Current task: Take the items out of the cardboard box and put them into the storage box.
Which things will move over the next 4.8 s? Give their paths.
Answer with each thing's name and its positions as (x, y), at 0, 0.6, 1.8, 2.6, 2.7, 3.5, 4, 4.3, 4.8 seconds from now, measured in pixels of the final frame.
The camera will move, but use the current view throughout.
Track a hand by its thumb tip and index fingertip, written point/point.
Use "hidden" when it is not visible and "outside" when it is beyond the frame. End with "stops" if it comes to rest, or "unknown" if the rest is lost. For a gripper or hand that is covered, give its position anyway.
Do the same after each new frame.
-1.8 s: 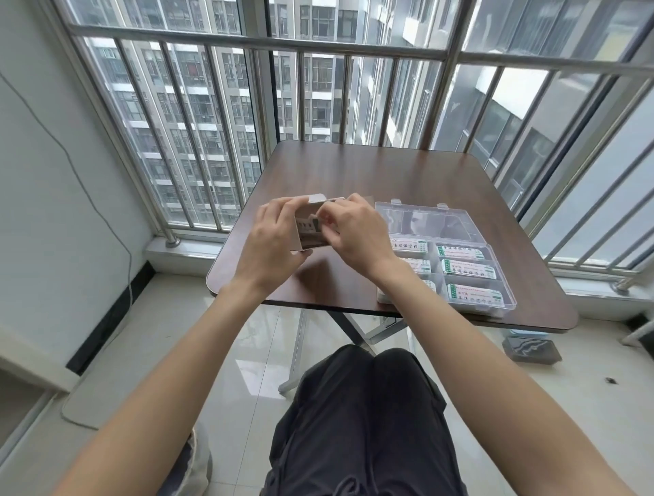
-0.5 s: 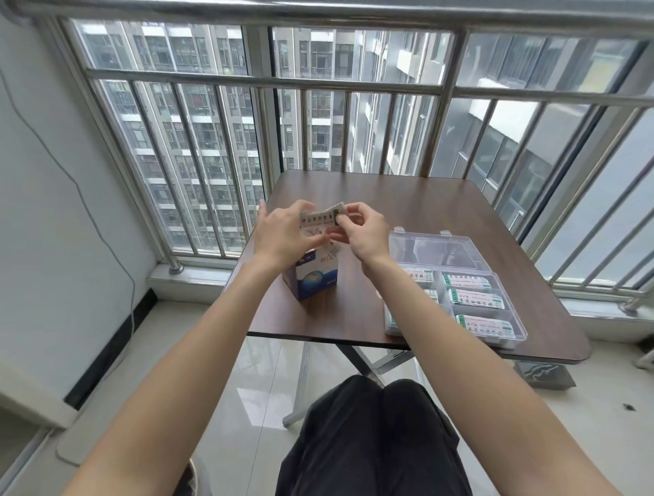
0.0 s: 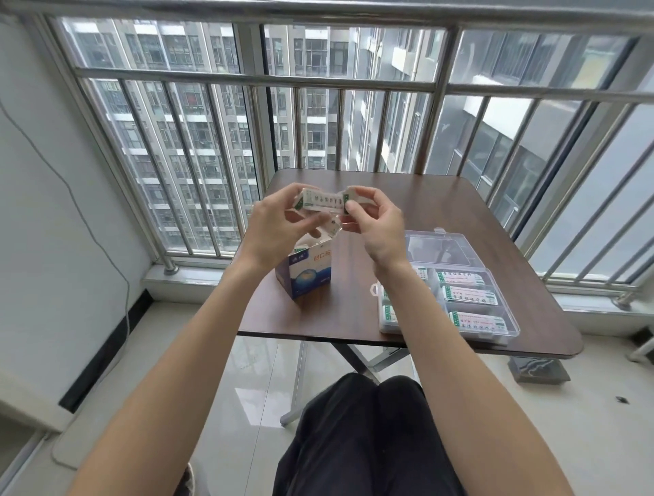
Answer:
blue and white cardboard box: (305, 266) (305, 266) (305, 266) (305, 266) (305, 266) (305, 266) (305, 266) (305, 266) (305, 248)
green and white wrapped bandage: (327, 200) (409, 257) (471, 319) (478, 321) (477, 318) (473, 322) (476, 321) stops
green and white wrapped bandage: (321, 205) (400, 284) (415, 291) (418, 307) (416, 310) (420, 315) (419, 314) stops
left hand: (330, 215)/(321, 197) (406, 281)/(407, 275) (419, 286)/(412, 280) (422, 300)/(414, 297) (419, 303)/(411, 301) (416, 307)/(419, 301) (415, 309)/(417, 298) (368, 263)/(370, 242) (285, 277)/(283, 230)
right hand: (350, 202)/(348, 191) (418, 280)/(419, 273) (489, 306)/(482, 306) (496, 305)/(496, 301) (488, 312)/(488, 305) (470, 313)/(472, 312) (468, 312)/(470, 312) (453, 263)/(446, 257) (354, 250)/(344, 240)

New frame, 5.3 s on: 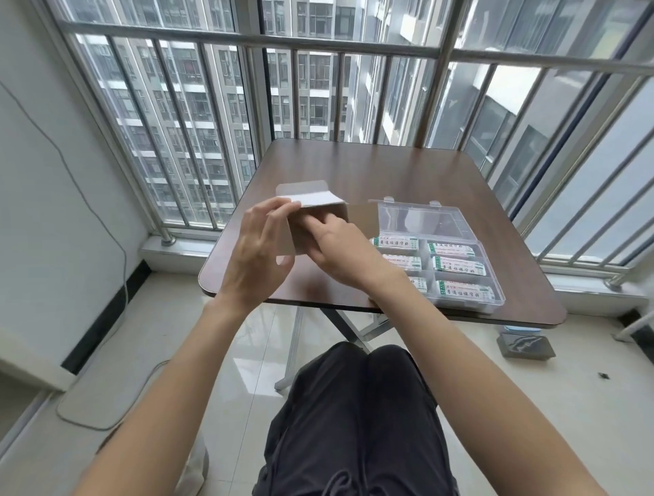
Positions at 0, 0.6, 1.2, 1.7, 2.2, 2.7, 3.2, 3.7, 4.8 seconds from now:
blue and white cardboard box: (312, 217) (315, 235) (304, 240) (290, 229) stops
green and white wrapped bandage: hidden hidden hidden (332, 176) (392, 198) (414, 226) (399, 231) (401, 258) (409, 258)
green and white wrapped bandage: hidden hidden hidden (332, 179) (390, 201) (404, 234) (364, 218) (357, 234) (410, 245)
small bunch of wrapped bandages: hidden hidden (309, 226) (328, 181) (388, 203) (398, 242) (357, 223) (350, 237) (387, 228)
left hand: (284, 249)/(294, 200) (286, 263)/(295, 217) (292, 257)/(283, 205) (279, 236)/(264, 187) (380, 216)/(378, 189) (406, 236)/(414, 232) (361, 226)/(366, 218) (354, 239)/(356, 230) (393, 239)/(394, 232)
right hand: (306, 236)/(295, 212) (313, 268)/(299, 254) (300, 228)/(301, 224) (339, 169)/(339, 166) (377, 208)/(375, 205) (406, 233)/(419, 205) (418, 231)/(417, 226) (417, 254)/(413, 248) (418, 227)/(433, 198)

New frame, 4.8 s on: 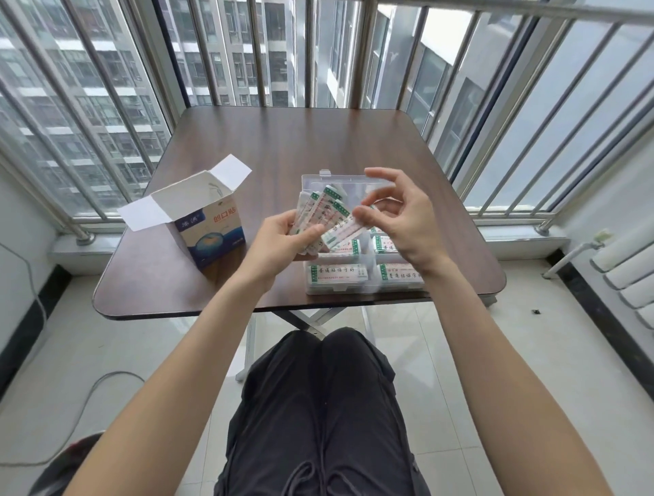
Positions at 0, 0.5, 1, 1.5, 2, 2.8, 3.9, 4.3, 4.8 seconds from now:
green and white wrapped bandage: (343, 230) (340, 237) (365, 201) (381, 205) (416, 228) (397, 238) (403, 236) (412, 240) hidden
small bunch of wrapped bandages: (317, 213) (334, 213) (359, 229) (370, 215) (348, 194) (371, 208) (395, 201) (408, 233) (400, 242)
left hand: (324, 226)/(325, 216) (344, 242)/(350, 223) (351, 211)/(362, 214) (375, 212)/(386, 211) (348, 195)/(359, 207) (374, 213)/(377, 209) (395, 198)/(392, 208) (417, 239)/(405, 233) (406, 238)/(398, 228)
right hand: (349, 210)/(364, 173) (345, 214)/(352, 198) (374, 210)/(380, 203) (392, 192)/(396, 195) (415, 212)/(418, 214) (420, 227)/(407, 222) (418, 226)/(418, 224) (418, 238)/(421, 232) (415, 237)/(423, 236)

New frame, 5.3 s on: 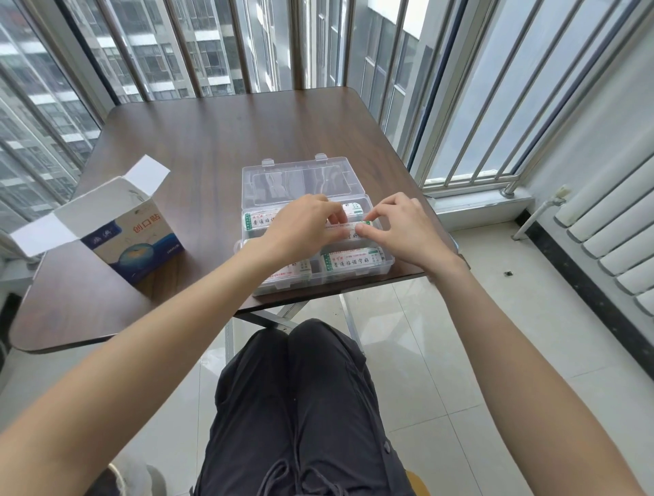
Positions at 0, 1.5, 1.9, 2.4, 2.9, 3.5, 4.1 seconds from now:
left hand: (353, 228)/(344, 221) (343, 233)/(333, 224) (340, 230)/(334, 224) (344, 230)/(336, 225) (345, 226)/(339, 218) (294, 181)/(299, 173) (122, 243)/(74, 209)
right hand: (354, 223)/(363, 219) (369, 215)/(375, 224) (364, 212)/(373, 223) (358, 219)/(375, 227) (357, 224)/(356, 223) (343, 182)/(336, 181) (110, 207)/(101, 203)

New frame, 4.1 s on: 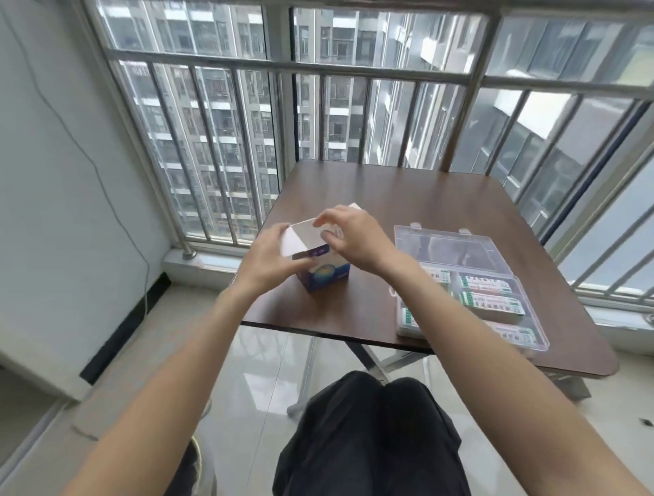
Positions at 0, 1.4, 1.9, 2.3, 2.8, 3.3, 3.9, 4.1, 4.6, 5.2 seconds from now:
blue and white cardboard box: (319, 258) (341, 217) (335, 222) (319, 232) (322, 253) stops
green and white wrapped bandage: hidden hidden hidden (345, 217) (370, 216) (450, 248) (491, 274) (486, 282) (487, 282) hidden
green and white wrapped bandage: hidden hidden hidden (345, 233) (364, 233) (444, 264) (435, 257) (435, 264) (488, 268) (487, 282)
left hand: (317, 259)/(290, 227) (324, 249)/(311, 199) (321, 253)/(306, 205) (315, 258)/(293, 214) (320, 243)/(286, 193) (436, 263)/(439, 248) (428, 259)/(425, 255) (425, 264)/(422, 262) (471, 267)/(474, 262) (483, 274)/(480, 269)
right hand: (325, 232)/(317, 228) (346, 252)/(327, 236) (334, 256)/(324, 256) (359, 229)/(352, 223) (376, 235)/(374, 223) (460, 263)/(454, 255) (505, 267)/(505, 265) (493, 275)/(496, 275) (502, 263)/(496, 263) (496, 275)/(493, 273)

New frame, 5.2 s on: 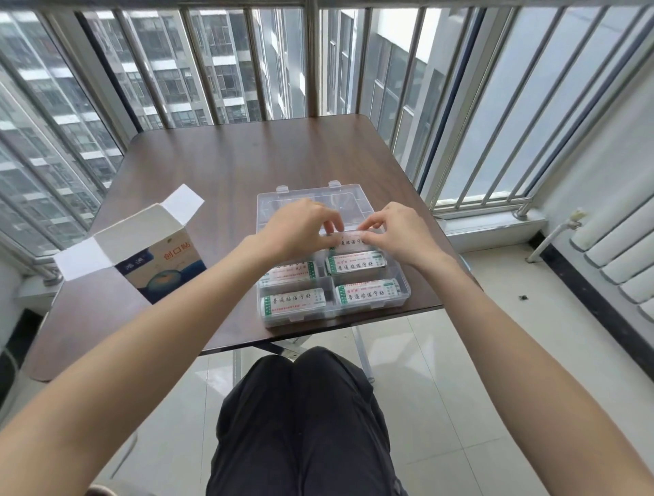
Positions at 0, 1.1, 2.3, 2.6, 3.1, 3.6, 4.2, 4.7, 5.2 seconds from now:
left hand: (344, 233)/(343, 228) (341, 244)/(330, 241) (352, 258)/(342, 252) (323, 234)/(329, 235) (298, 264)/(298, 258) (273, 216)/(276, 207) (355, 249)/(352, 238) (362, 263)/(367, 252) (373, 281)/(369, 247)
right hand: (360, 230)/(359, 227) (381, 245)/(379, 246) (367, 252)/(368, 253) (370, 244)/(367, 244) (359, 246)/(361, 249) (387, 209)/(377, 212) (397, 231)/(391, 234) (407, 260)/(390, 269) (406, 265)/(392, 272)

